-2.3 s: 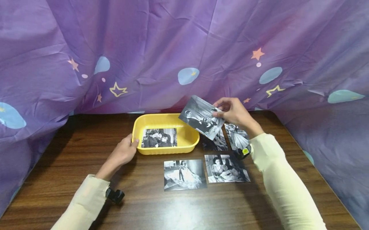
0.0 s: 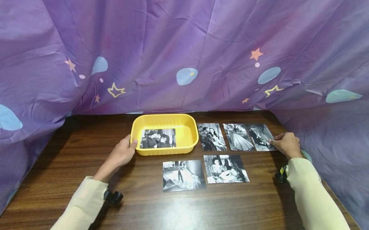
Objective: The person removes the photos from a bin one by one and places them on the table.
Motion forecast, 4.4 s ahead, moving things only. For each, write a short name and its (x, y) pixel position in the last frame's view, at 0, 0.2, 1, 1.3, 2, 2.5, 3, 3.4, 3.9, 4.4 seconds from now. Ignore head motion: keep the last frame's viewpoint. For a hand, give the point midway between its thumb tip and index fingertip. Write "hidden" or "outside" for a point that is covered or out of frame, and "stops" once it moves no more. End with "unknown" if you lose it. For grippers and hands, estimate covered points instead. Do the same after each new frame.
black-and-white close-up photo of two people: (158, 139) (158, 139) (158, 139) (158, 139) (158, 139) (157, 140) (158, 139) (161, 136) (168, 131) (194, 121)
right hand: (275, 139) (275, 139) (227, 110) (199, 114) (176, 137) (173, 141) (175, 138) (179, 129) (185, 121) (212, 112)

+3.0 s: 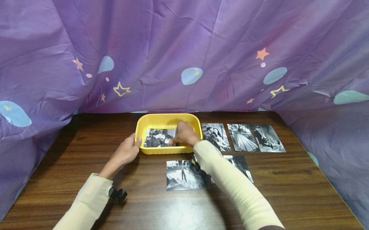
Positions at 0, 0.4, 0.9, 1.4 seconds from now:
black-and-white close-up photo of two people: (162, 138) (165, 135) (172, 131) (198, 121)
right hand: (179, 137) (183, 129) (189, 121) (217, 112)

